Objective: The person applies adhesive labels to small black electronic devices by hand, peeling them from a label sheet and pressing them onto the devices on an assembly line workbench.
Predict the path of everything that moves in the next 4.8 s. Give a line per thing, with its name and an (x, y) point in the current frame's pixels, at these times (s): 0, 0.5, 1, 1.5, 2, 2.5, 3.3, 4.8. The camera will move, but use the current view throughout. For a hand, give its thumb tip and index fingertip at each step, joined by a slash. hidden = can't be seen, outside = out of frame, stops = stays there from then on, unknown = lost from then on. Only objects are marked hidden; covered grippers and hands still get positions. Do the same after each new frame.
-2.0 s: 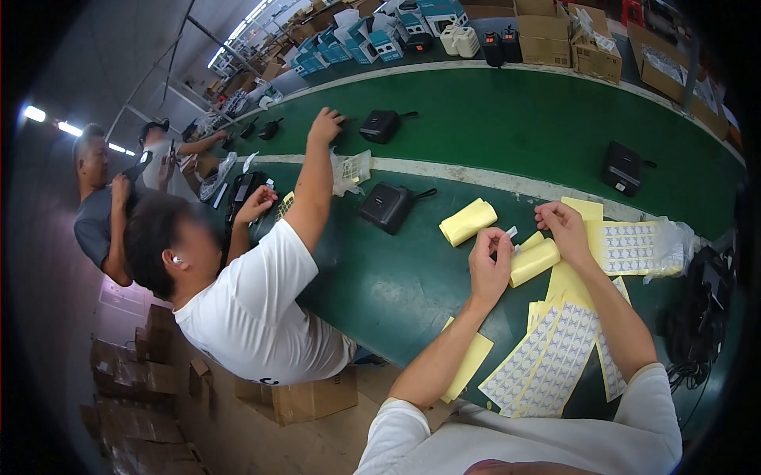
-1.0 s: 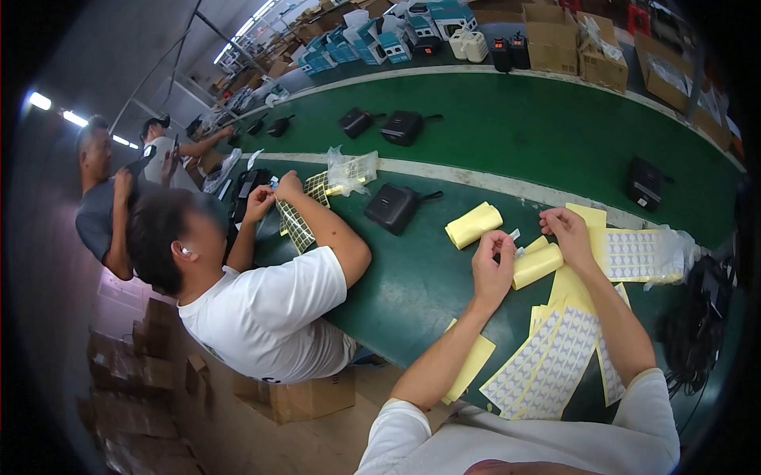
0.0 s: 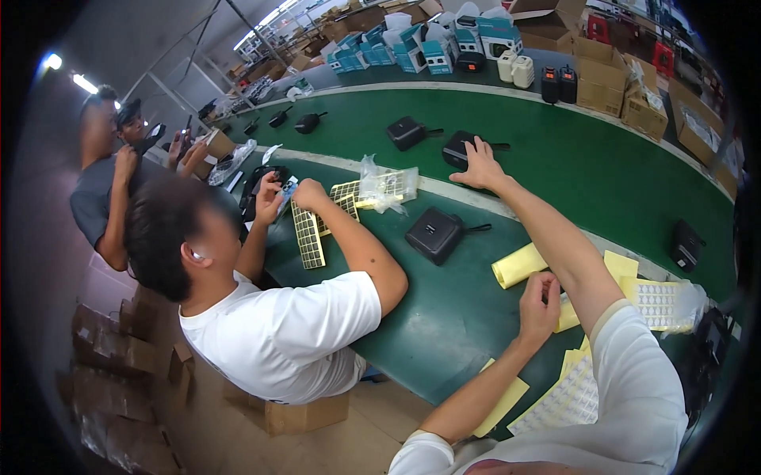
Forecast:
black portable speaker: (460, 150) (473, 152) (583, 234) (603, 276) (606, 277) (614, 284) (606, 206) (679, 245)
small white label: (566, 281) (562, 280) (571, 300) (619, 311) (616, 302) (607, 303) hidden (669, 256)
left hand: (556, 282)/(554, 279) (557, 278)/(555, 276) (553, 278)/(554, 277) (542, 275)/(543, 276) (537, 273)/(539, 276) (538, 271)/(537, 277) (565, 303)/(558, 288) (547, 282)/(543, 280)
right hand: (456, 179)/(469, 141) (476, 166)/(489, 133) (585, 221)/(580, 204) (566, 270)/(575, 236) (559, 275)/(574, 239) (558, 278)/(574, 240) (590, 211)/(610, 180) (571, 277)/(570, 280)

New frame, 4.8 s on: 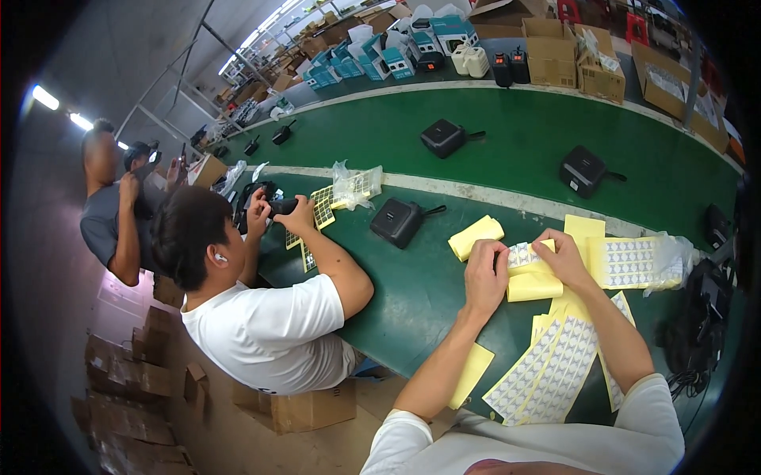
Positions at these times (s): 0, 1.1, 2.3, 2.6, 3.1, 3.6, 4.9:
black portable speaker: (442, 138) (442, 138) (500, 191) (501, 218) (499, 222) (495, 223) (561, 164)
small white label: hidden (508, 246) (511, 242) (492, 240) (478, 244) (478, 244) (550, 179)
left hand: (505, 251)/(501, 250) (501, 248)/(501, 248) (492, 243)/(495, 245) (487, 241)/(490, 243) (484, 241)/(487, 242) (483, 242)/(485, 244) (514, 265)/(508, 249)
right hand: (533, 245)/(534, 248) (547, 216)/(548, 215) (513, 200)/(521, 176) (514, 238)/(523, 200) (513, 244)/(523, 204) (511, 247)/(522, 206) (532, 243)/(526, 233)

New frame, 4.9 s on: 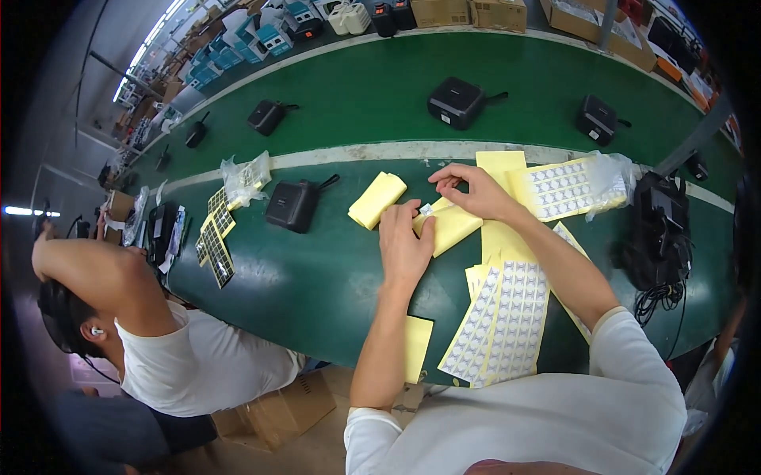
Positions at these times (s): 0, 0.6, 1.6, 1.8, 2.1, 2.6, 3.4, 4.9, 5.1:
black portable speaker: (265, 116) (265, 116) (265, 116) (265, 116) (265, 116) (265, 116) (265, 116) (339, 97) (334, 98)
small white label: (424, 210) (423, 214) (409, 210) (410, 210) (407, 206) (405, 207) (405, 207) (437, 199) (436, 198)
left hand: (429, 220)/(417, 204) (421, 219)/(414, 213) (400, 215)/(400, 212) (402, 215)/(399, 208) (397, 210)/(393, 201) (395, 207)/(395, 209) (398, 211)/(396, 215) (430, 208)/(427, 206) (430, 207)/(427, 206)
right hand: (443, 191)/(434, 182) (445, 201)/(432, 190) (427, 211)/(430, 205) (426, 212)/(431, 208) (426, 211)/(432, 208) (425, 213)/(427, 210) (426, 211)/(428, 208) (351, 112)/(367, 70) (345, 116)/(356, 80)

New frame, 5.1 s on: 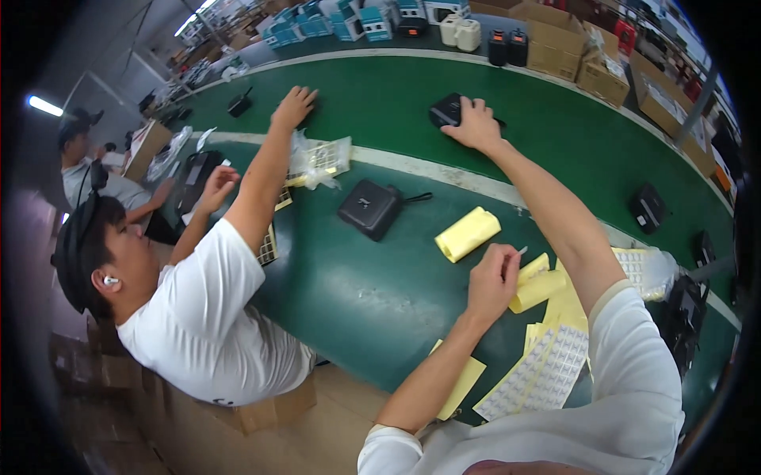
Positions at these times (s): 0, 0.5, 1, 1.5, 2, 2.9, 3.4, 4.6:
black portable speaker: (448, 112) (500, 168) (510, 220) (504, 222) (499, 220) (495, 218) hidden (559, 154)
left hand: (516, 256)/(513, 254) (505, 251)/(503, 250) (485, 244)/(485, 246) (482, 244)/(483, 247) (483, 244)/(484, 247) (482, 244)/(482, 246) (484, 243)/(483, 247) (523, 276)/(516, 256)
right hand: (446, 131)/(466, 99) (507, 181)/(517, 145) (513, 246)/(524, 200) stops

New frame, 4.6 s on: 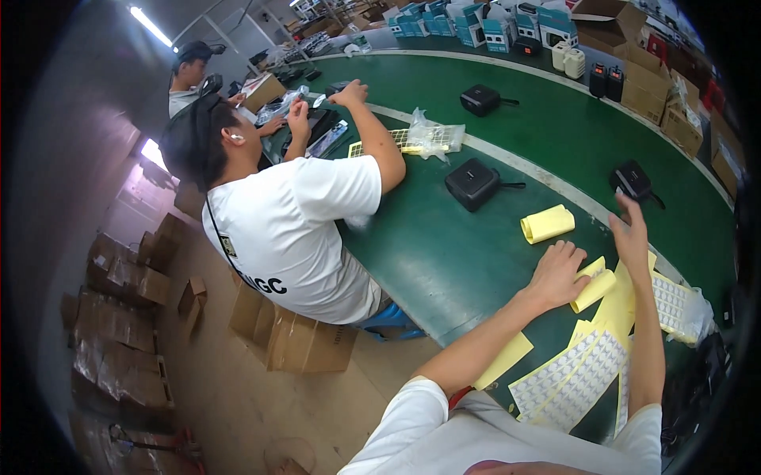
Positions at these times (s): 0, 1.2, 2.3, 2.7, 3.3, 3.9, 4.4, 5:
rolled yellow label sheet: (593, 287) (597, 265) (594, 264) (593, 266) (595, 269) (597, 267) (594, 270) (600, 280)
small white label: hidden hidden hidden hidden hidden hidden (550, 227) (566, 237)
left hand: (584, 277)/(582, 258) (569, 254)/(574, 229) (560, 243)/(563, 235) (565, 241)/(567, 236) (566, 241)/(565, 237) (562, 237)/(559, 233) (546, 228)/(545, 230) (566, 245)/(564, 221)
right hand: (616, 216)/(623, 192) (591, 254)/(595, 230) (589, 251)/(591, 236) (591, 246)/(589, 241) (594, 245)/(593, 246) (593, 244)/(592, 243) (587, 244)/(587, 243) (592, 264)/(590, 240)

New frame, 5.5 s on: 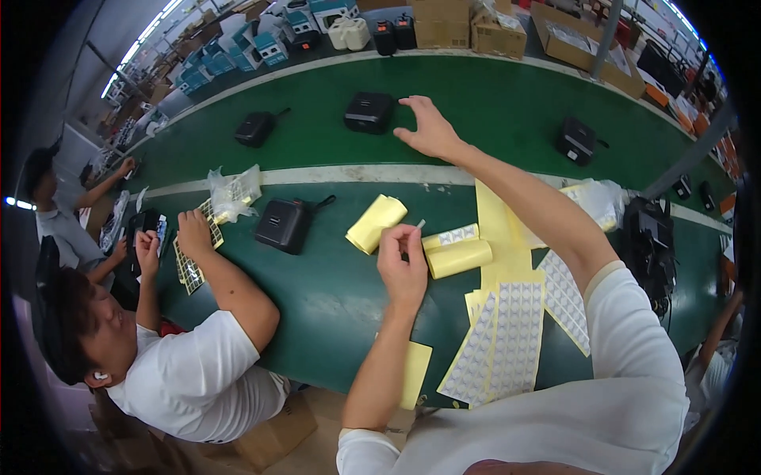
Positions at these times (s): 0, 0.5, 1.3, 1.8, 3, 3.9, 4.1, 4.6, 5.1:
black portable speaker: (369, 112) (382, 111) (403, 199) (401, 200) (451, 122) (496, 127) stops
black portable speaker: (253, 128) (253, 128) (253, 128) (253, 128) (253, 128) (310, 117) (318, 119) (407, 199) (427, 206)
small white label: (421, 223) (429, 219) (398, 219) (390, 222) (451, 138) (492, 144) stops
left hand: (416, 232)/(412, 232) (418, 228)/(415, 227) (392, 227)/(396, 225) (388, 227)/(393, 227) (440, 246)/(434, 247) (433, 252)/(432, 237) (430, 238)/(427, 234) (403, 229)/(405, 232) (398, 230)/(400, 233)
right hand: (401, 129)/(403, 100) (387, 127)/(394, 92) (420, 217)/(424, 176) (416, 222)/(422, 180) (451, 119)/(458, 91) (320, 134)/(335, 94) (331, 134)/(342, 92) (428, 197)/(427, 151) (427, 220)/(431, 172)

